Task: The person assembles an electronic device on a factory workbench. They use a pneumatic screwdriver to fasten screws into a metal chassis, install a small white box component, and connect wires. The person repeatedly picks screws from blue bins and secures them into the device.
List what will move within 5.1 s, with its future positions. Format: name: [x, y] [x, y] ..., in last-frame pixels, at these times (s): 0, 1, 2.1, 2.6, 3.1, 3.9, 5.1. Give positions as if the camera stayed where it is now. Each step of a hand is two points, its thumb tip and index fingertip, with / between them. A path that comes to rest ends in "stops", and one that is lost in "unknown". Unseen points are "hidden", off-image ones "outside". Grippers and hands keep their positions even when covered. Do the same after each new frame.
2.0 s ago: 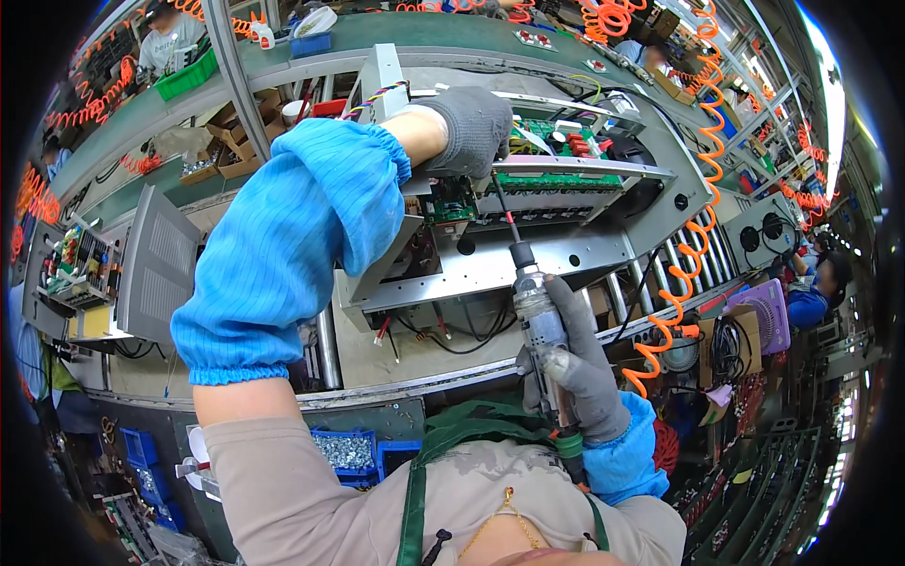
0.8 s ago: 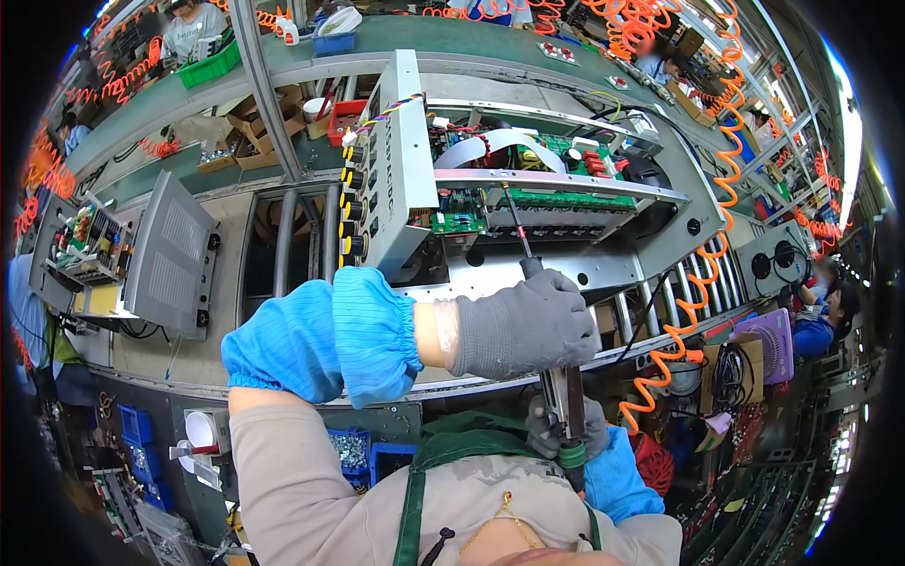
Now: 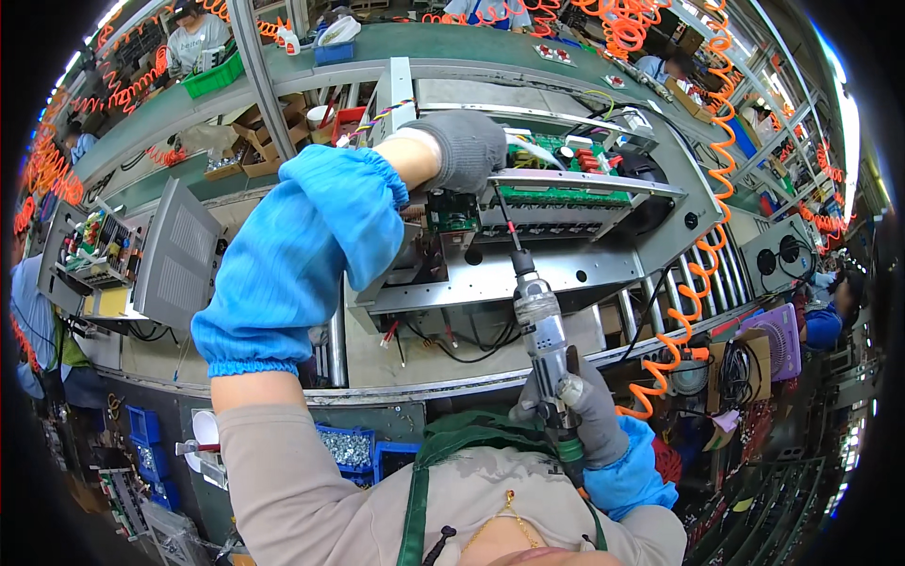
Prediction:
pneumatic screwdriver: [544, 337] [540, 345] [536, 334] [564, 384] [595, 398] [512, 346] [501, 332]
left hand: [479, 185]/[483, 168] [481, 181]/[481, 172] [478, 180]/[482, 168] [478, 191]/[491, 168] [560, 380]/[594, 348] [505, 360]/[493, 351] [506, 355]/[491, 329]
right hand: [561, 385]/[533, 362] [574, 350]/[515, 368] [534, 373]/[548, 294] [563, 439]/[562, 352] [605, 424]/[596, 388] [749, 376]/[750, 374] [734, 374]/[744, 360]

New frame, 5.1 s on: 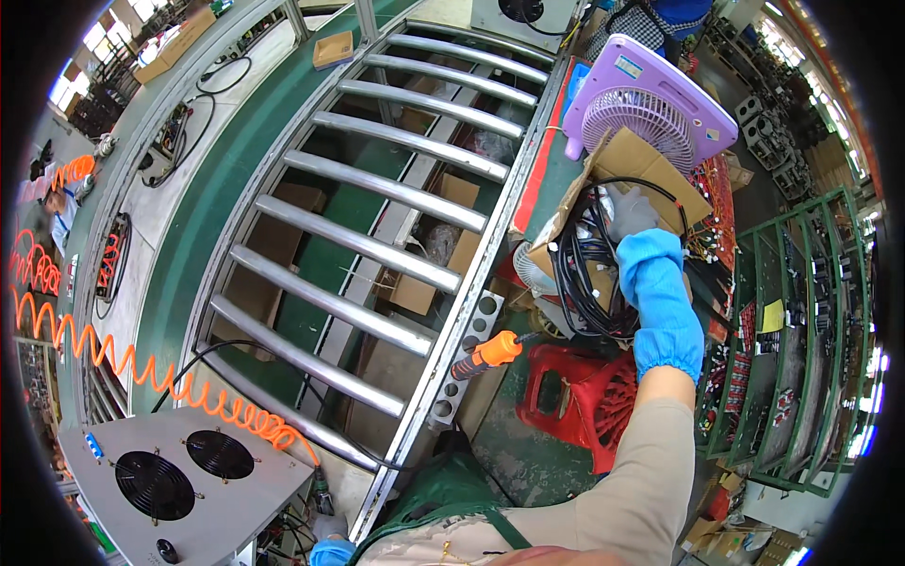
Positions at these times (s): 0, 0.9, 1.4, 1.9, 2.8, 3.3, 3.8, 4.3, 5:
pneumatic screwdriver: [322, 498] [322, 488] [330, 478] [317, 509] outside stops
small white box component with black cable: hidden [740, 165] hidden hidden outside outside outside [237, 541] [240, 546]
left hand: [340, 517]/[312, 511] [343, 505]/[324, 497] [342, 498]/[323, 494] [350, 500]/[337, 500] outside outside outside [237, 565]/[229, 537] [262, 565]/[218, 550]
right hand: [613, 228]/[613, 187] [719, 182]/[740, 154] unknown

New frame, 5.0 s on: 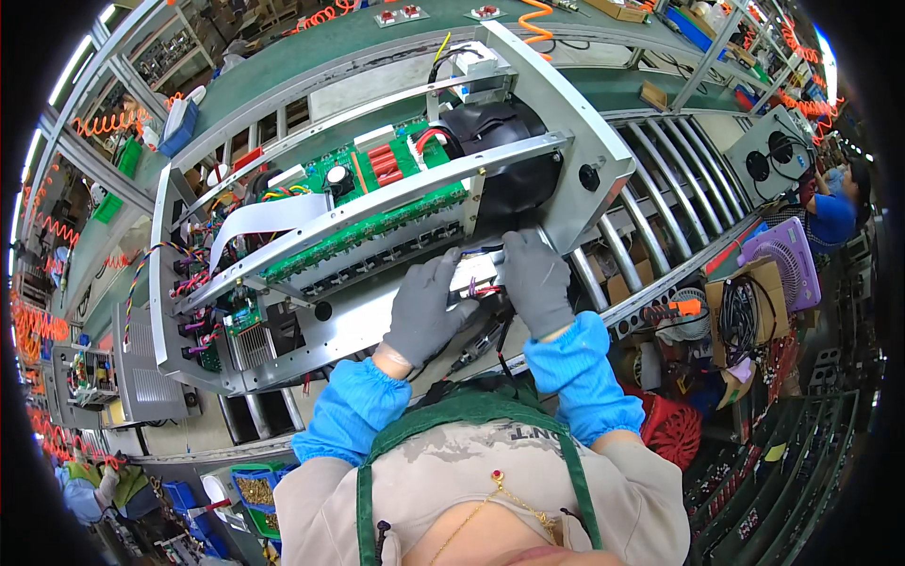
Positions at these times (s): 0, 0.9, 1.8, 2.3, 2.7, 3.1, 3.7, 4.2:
pneumatic screwdriver: [478, 345] [478, 345] [478, 346] [511, 343] [611, 323] [662, 321] [407, 267] [386, 247]
small white box component with black cable: [477, 272] [500, 261] [505, 252] stops
left hand: [470, 308]/[454, 253] [502, 290]/[499, 234] [505, 283]/[494, 229] [517, 376]/[519, 361] [586, 352]/[578, 318] [620, 376]/[632, 337] [385, 433]/[373, 423] [349, 513]/[341, 516]
right hand: [511, 258]/[512, 243] [512, 268]/[519, 241] [494, 299]/[489, 307] [528, 316]/[529, 322] [628, 294]/[630, 293] [650, 339]/[612, 297] [407, 248]/[396, 195] [398, 223]/[393, 181]

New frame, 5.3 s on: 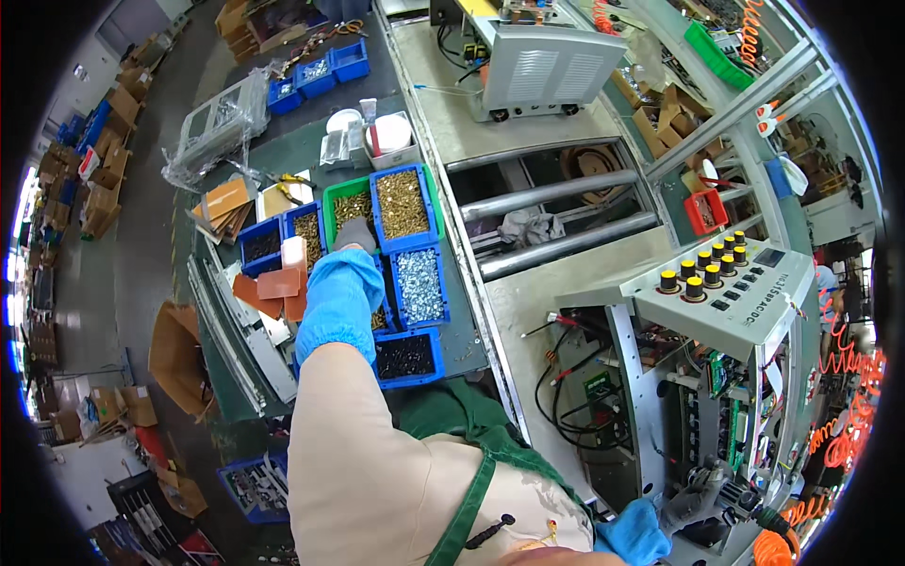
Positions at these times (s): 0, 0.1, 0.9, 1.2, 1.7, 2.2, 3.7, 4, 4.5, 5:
pneumatic screwdriver: [735, 495] [732, 499] outside outside outside outside [706, 557] [716, 543] [706, 563] outside
small brass screws: hidden hidden hidden [607, 430] [638, 542] [647, 542] hidden hidden hidden hidden
left hand: [365, 234]/[363, 227] [365, 233]/[362, 228] [365, 211]/[368, 208] [603, 430]/[603, 429] [641, 539]/[637, 537] [652, 542]/[639, 539] [641, 507]/[655, 489] stops
right hand: [717, 470]/[724, 464] [715, 474]/[728, 467] outside outside outside outside [714, 536]/[719, 540] [714, 526]/[716, 529] [710, 541]/[716, 547] [697, 545]/[696, 553]

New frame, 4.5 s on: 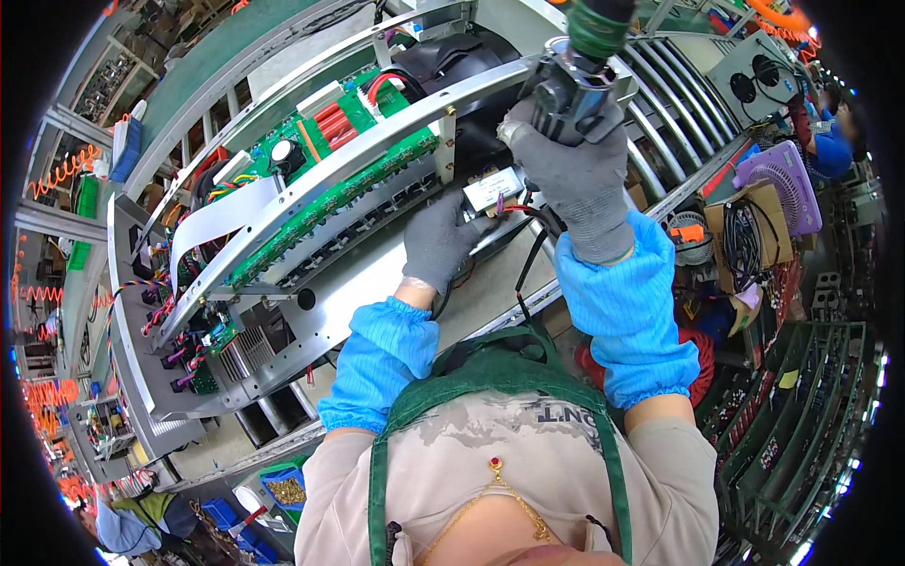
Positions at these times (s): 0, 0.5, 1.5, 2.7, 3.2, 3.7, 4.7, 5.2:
pneumatic screwdriver: [568, 102] [589, 134] [673, 154] [698, 160] [692, 160] [723, 200] [583, 125] [564, 112]
left hand: [495, 221]/[472, 202] [490, 223]/[468, 203] [458, 214]/[478, 203] [460, 216]/[476, 203] [453, 209]/[485, 211] [462, 196]/[498, 218] [489, 224]/[464, 207] [480, 225]/[467, 202]
right hand: [508, 124]/[530, 91] [526, 141]/[551, 126] [576, 145]/[611, 90] [657, 136]/[663, 81] [646, 138]/[631, 101] [665, 175]/[687, 83] [515, 129]/[528, 133] [499, 129]/[516, 104]

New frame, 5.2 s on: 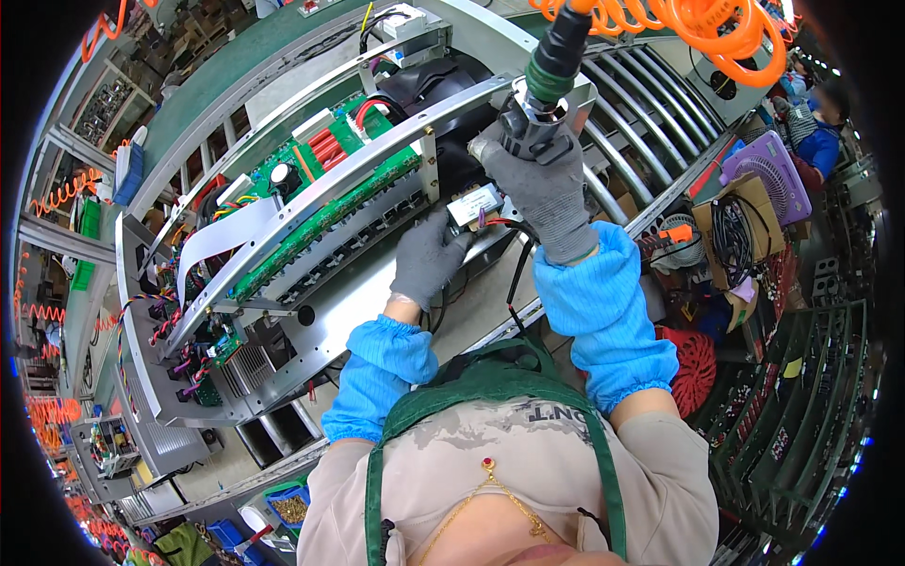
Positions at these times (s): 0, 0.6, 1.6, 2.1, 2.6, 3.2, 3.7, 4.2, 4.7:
pneumatic screwdriver: [534, 125] [518, 102] [593, 134] [605, 155] [602, 155] [609, 151] [571, 153] [516, 169] [493, 151]
left hand: [469, 239]/[456, 218] [472, 238]/[457, 216] [416, 230]/[436, 220] [437, 233]/[447, 215] [429, 232]/[449, 215] [437, 230]/[459, 213] [477, 237]/[457, 209] stops
right hand: [475, 145]/[490, 121] [473, 125]/[481, 116] [526, 137]/[507, 92] [566, 131]/[540, 128] [549, 143]/[561, 73] [561, 139]/[549, 94] [500, 162]/[513, 100] [457, 184]/[466, 136] [438, 188]/[442, 157]

